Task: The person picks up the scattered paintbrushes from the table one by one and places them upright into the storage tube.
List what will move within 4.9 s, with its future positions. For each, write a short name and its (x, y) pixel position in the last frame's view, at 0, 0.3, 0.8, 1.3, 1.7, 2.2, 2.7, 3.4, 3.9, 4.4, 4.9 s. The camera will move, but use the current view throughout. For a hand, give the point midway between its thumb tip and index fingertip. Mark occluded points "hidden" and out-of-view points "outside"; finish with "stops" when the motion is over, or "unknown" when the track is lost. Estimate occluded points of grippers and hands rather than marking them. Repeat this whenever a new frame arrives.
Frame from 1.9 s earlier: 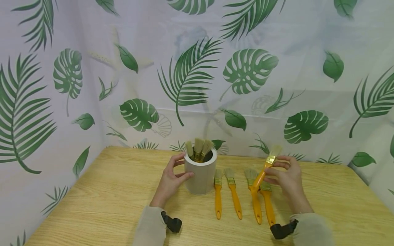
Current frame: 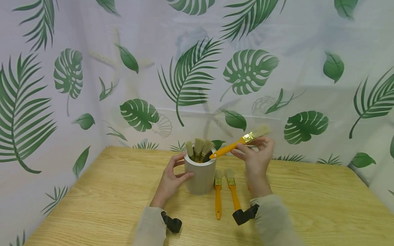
narrow orange-handled paintbrush: (239, 143) (234, 143) (216, 149) hidden hidden hidden hidden hidden hidden hidden hidden
right hand: (248, 140) (243, 140) (228, 143) (241, 150) (249, 155) (259, 164) (268, 170) (270, 182) (268, 187) (269, 184) (270, 177)

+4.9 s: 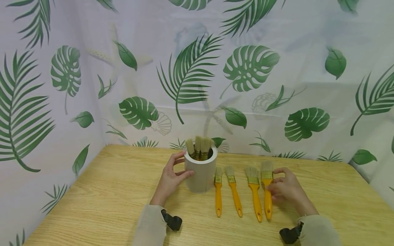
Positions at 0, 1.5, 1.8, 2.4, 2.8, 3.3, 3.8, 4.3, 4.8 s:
wide orange-handled paintbrush: (267, 189) (257, 168) (255, 163) (249, 154) (245, 144) (230, 140) (196, 153) stops
right hand: (270, 174) (264, 159) (263, 156) (258, 148) (255, 141) (239, 138) (222, 145) (237, 149) (251, 157)

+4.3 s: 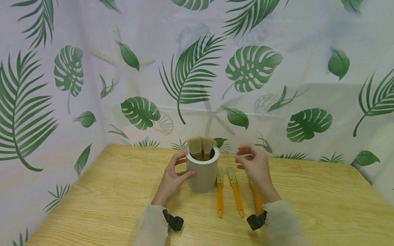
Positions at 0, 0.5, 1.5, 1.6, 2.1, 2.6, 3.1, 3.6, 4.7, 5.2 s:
wide orange-handled paintbrush: (256, 194) (256, 194) (256, 194) (256, 194) (258, 194) (258, 194) (259, 179) (258, 162) (242, 139) (229, 138)
right hand: (239, 150) (253, 157) (263, 176) (262, 177) (259, 182) (259, 182) (262, 167) (262, 156) (250, 139) (234, 139)

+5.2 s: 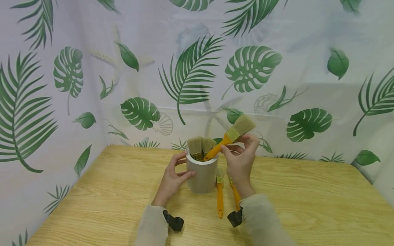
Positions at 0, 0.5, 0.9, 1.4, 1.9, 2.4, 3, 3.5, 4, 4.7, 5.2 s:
wide orange-handled paintbrush: (228, 138) (198, 154) stops
narrow orange-handled paintbrush: (235, 192) (235, 192) (235, 192) (235, 192) (235, 192) (235, 192) (237, 192) (239, 187) (240, 179) (243, 165) (249, 152)
right hand: (234, 139) (228, 146) (239, 155) (244, 166) (243, 176) (241, 180) (240, 183) (242, 175) (244, 166) (249, 158) (254, 148)

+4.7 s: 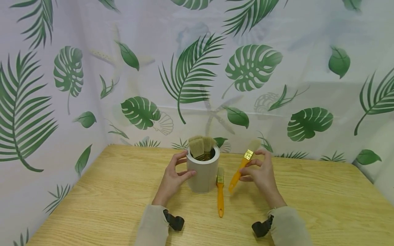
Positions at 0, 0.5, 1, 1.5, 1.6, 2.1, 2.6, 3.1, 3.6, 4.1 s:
narrow orange-handled paintbrush: (243, 165) (249, 151) (245, 142) (234, 135) (229, 136) (211, 152) stops
right hand: (249, 157) (255, 148) (252, 139) (240, 134) (235, 135) (229, 145) (240, 156) (239, 165) (233, 173) (226, 177)

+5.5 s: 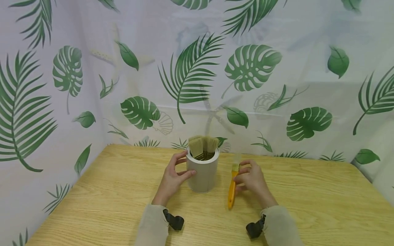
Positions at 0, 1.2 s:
narrow orange-handled paintbrush: (234, 180) (250, 149)
right hand: (239, 167) (257, 146)

